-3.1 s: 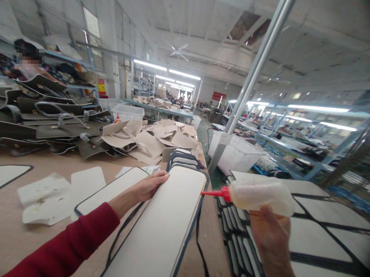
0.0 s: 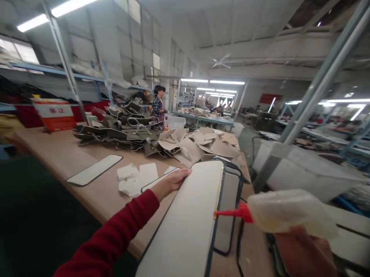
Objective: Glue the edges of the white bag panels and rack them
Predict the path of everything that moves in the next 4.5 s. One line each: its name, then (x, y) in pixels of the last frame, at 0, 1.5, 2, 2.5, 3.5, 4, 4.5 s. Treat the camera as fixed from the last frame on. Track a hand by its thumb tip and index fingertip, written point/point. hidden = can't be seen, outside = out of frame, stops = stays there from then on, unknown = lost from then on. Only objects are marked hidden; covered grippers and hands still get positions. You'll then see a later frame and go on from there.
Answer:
white bag panel with dark border: (188, 217) (196, 217) (199, 200) (196, 206) (197, 215) (198, 216) (198, 217)
translucent glue bottle with red nozzle: (283, 213) (297, 222) hidden hidden (364, 245) (343, 240) (337, 238)
left hand: (196, 173)/(192, 174) (188, 185)/(192, 187) (188, 193)/(192, 196) (188, 186)/(189, 187) (200, 162)/(201, 166) (204, 163)/(207, 168) (206, 164)/(209, 169)
right hand: (292, 221)/(285, 213) (318, 230)/(302, 198) unknown

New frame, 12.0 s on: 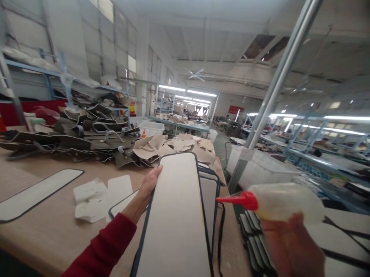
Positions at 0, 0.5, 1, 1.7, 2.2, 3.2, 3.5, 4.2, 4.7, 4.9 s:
white bag panel with dark border: (176, 214) (181, 216) (181, 219) (179, 216) (188, 210) (185, 206) (185, 205) (185, 205) (181, 203) (183, 183)
translucent glue bottle with red nozzle: (282, 203) (275, 201) (270, 203) (259, 210) (268, 178) (276, 162) (275, 165) (278, 169) (276, 180) (287, 184)
left hand: (164, 166)/(165, 168) (177, 167)/(179, 171) (176, 168)/(177, 173) (176, 167)/(177, 172) (183, 166)/(182, 170) (181, 169)/(179, 168) (186, 170)/(185, 171) (186, 171)/(184, 171) (176, 163)/(175, 163) (156, 158)/(159, 156)
right hand: (297, 207)/(285, 190) (288, 201)/(279, 189) (279, 203)/(271, 190) (268, 214)/(261, 202) (277, 177)/(271, 171) (285, 164)/(282, 157) (283, 168)/(283, 161) (285, 172)/(287, 163) (288, 180)/(276, 169) (300, 187)/(288, 177)

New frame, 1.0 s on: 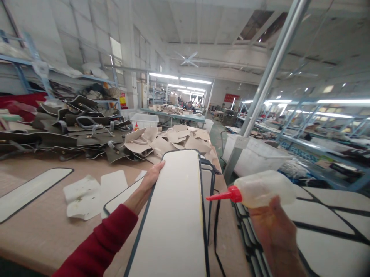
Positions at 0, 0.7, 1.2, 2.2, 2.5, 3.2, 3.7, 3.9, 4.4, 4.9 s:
white bag panel with dark border: (175, 211) (173, 208) (181, 202) (177, 199) (177, 198) (177, 198) (173, 195) (176, 175) (183, 176) (213, 186)
translucent glue bottle with red nozzle: (263, 190) (252, 198) (262, 165) (271, 147) (270, 151) (273, 155) (270, 167) (281, 170) (223, 209) (254, 215)
left hand: (167, 160)/(169, 166) (167, 159)/(169, 165) (173, 158)/(174, 162) (172, 161)/(170, 161) (176, 162)/(176, 163) (176, 163)/(176, 163) (167, 155)/(166, 155) (146, 151)/(148, 149) (153, 185)/(157, 179) (147, 206)/(150, 196)
right hand: (273, 191)/(265, 177) (261, 202)/(254, 190) (272, 164)/(266, 157) (281, 150)/(277, 143) (279, 153)/(278, 146) (280, 158)/(282, 148) (284, 166)/(270, 155) (295, 173)/(283, 162) (238, 214)/(225, 198) (268, 219)/(252, 202)

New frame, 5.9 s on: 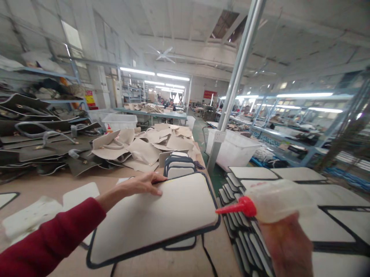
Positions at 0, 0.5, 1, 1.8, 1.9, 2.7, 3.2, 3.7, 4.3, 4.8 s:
white bag panel with dark border: (157, 215) (131, 225) (127, 226) (121, 230) (121, 231) (128, 226) (132, 224) (135, 225) (139, 231) (139, 234)
translucent glue bottle with red nozzle: (277, 202) (250, 183) (254, 189) (255, 199) (256, 199) (260, 206) (259, 209) (252, 211) (246, 212) (238, 214)
left hand: (165, 195)/(173, 190) (140, 201)/(154, 192) (136, 202)/(155, 189) (133, 205)/(153, 199) (133, 204)/(154, 198) unknown
right hand: (294, 207)/(273, 190) (257, 187)/(253, 173) (261, 194)/(254, 174) (264, 206)/(256, 178) (264, 207)/(256, 179) (269, 217)/(266, 189) (258, 215)/(269, 195) (252, 215)/(262, 199) (246, 216)/(256, 210) (238, 218)/(246, 207)

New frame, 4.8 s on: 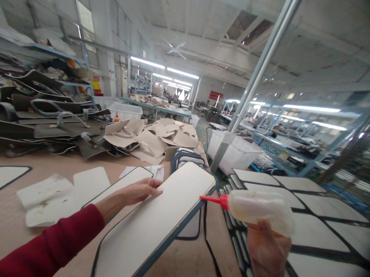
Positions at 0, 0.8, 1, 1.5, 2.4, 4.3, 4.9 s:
white bag panel with dark border: (159, 218) (162, 216) (164, 213) (168, 211) (165, 202) (168, 198) (165, 194)
translucent glue bottle with red nozzle: (258, 209) (251, 215) (251, 217) (250, 220) hidden hidden (242, 224)
left hand: (165, 195)/(172, 193) (167, 191)/(169, 191) (169, 190)/(170, 189) (172, 186)/(170, 186) (168, 180)/(163, 177) (169, 178)/(165, 176) (165, 173)/(158, 171)
right hand: (259, 212)/(265, 204) (252, 219)/(259, 203) unknown

